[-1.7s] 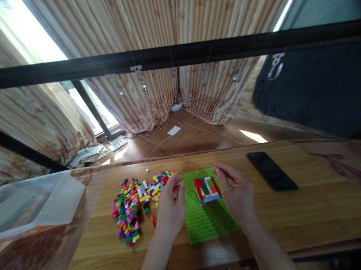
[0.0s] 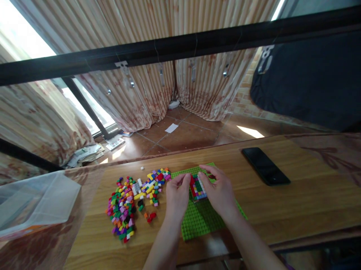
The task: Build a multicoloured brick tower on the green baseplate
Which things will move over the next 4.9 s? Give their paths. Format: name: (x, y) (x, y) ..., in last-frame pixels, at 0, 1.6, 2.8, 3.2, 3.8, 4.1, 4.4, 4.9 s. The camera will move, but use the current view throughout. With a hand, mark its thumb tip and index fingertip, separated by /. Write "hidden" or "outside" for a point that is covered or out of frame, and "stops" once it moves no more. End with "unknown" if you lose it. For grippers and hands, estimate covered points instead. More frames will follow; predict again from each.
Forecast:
left hand: (191, 175)/(194, 175) (167, 175)/(174, 172) (143, 181)/(148, 178) (172, 185)/(180, 181) (186, 193)/(197, 192) (180, 191)/(191, 188) (182, 192)/(191, 189) (140, 184)/(145, 179)

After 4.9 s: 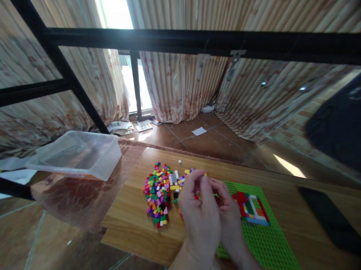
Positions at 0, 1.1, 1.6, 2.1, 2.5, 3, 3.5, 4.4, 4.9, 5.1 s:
small yellow brick: hidden (258, 202) (247, 195) (236, 192) (239, 193) (239, 195) (241, 197) (236, 195) (215, 185) (207, 181)
small pink brick: hidden (260, 196) (312, 196) hidden hidden hidden hidden hidden hidden hidden
left hand: (205, 178)/(208, 175) (267, 198)/(260, 204) (253, 191)/(246, 200) (241, 187)/(236, 193) (242, 189)/(239, 196) (245, 189)/(239, 198) (246, 190)/(240, 199) (240, 188)/(235, 195) (218, 176)/(217, 180) (195, 168)/(194, 171)
right hand: (207, 191)/(201, 184) (262, 200)/(257, 198) (309, 201)/(306, 196) (250, 197)/(247, 197) (248, 198)/(248, 195) (247, 197)/(246, 191) (248, 195)/(244, 191) (261, 190)/(252, 189) (272, 188)/(271, 187) (253, 198)/(249, 194)

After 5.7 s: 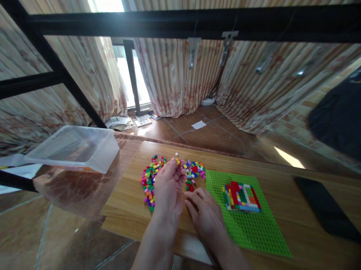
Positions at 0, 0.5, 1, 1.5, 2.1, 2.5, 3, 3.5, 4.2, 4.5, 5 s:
small yellow brick: (178, 161) (183, 163) (196, 166) (223, 178) (229, 184) (231, 186) (230, 184) (239, 185) (248, 182) (244, 183) (244, 182)
left hand: (176, 160)/(178, 162) (181, 161)/(184, 163) (197, 165)/(197, 165) (229, 175)/(222, 178) (234, 179)/(229, 184) (237, 181)/(230, 185) (234, 181)/(228, 184) (243, 182)/(237, 189) (236, 180)/(227, 178) (241, 185)/(232, 182) (243, 187)/(232, 183)
right hand: (188, 201)/(183, 197) (187, 198)/(185, 202) (248, 184)/(242, 182) (248, 185)/(242, 188) (242, 182)/(243, 184) (241, 183)/(235, 179) (257, 179)/(248, 175) (243, 191)/(241, 180) (250, 184)/(247, 180) (244, 185)/(241, 181) (244, 186)/(238, 180)

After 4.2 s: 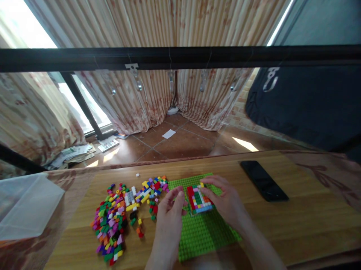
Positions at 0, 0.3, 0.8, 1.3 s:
left hand: (185, 190)/(183, 188) (191, 193)/(189, 190) (193, 195)/(189, 191) (193, 196)/(190, 191)
right hand: (203, 187)/(201, 183) (199, 189)/(197, 185) (197, 191)/(196, 186) (199, 194)/(195, 185)

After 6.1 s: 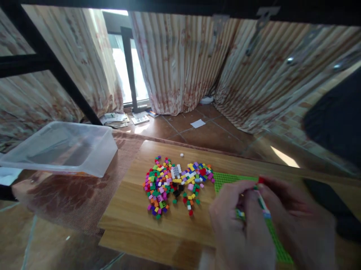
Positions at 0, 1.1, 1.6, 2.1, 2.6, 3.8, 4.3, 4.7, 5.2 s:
large red brick: (202, 172) (202, 172) (202, 172) (202, 172) (202, 172) (202, 172) (201, 177) (199, 182) (199, 185)
small red brick: (261, 181) (263, 187) (263, 188) hidden hidden hidden hidden hidden hidden
left hand: (253, 192)/(260, 189) (263, 207)/(247, 186) (263, 210)/(245, 187) (263, 212)/(245, 191) (266, 197)/(265, 199) (327, 249)/(311, 221) (323, 250)/(315, 226) (313, 243)/(305, 221) unknown
right hand: (266, 185)/(267, 177) (266, 189)/(256, 184) (265, 190)/(255, 185) (292, 185)/(280, 179) (317, 184)/(309, 181) unknown

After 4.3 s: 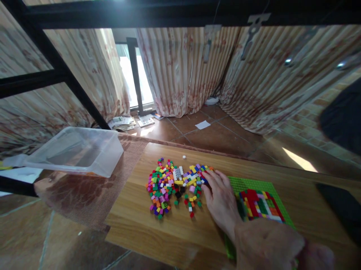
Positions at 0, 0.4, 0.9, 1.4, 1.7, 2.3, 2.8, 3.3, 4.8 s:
large red brick: (202, 178) (200, 184) (200, 186) (218, 183) (232, 180) (226, 186) (207, 174) (218, 182) (237, 191)
small red brick: hidden hidden hidden hidden hidden hidden hidden (276, 183) (267, 192)
left hand: (323, 258)/(316, 233) (313, 251)/(305, 227) unknown
right hand: (205, 185)/(202, 174) (200, 186)/(199, 181) (201, 188)/(200, 188) (220, 189)/(217, 182) (237, 188)/(244, 169) (230, 191)/(228, 189) (221, 191)/(219, 194) (281, 186)/(270, 178) (275, 194)/(262, 189)

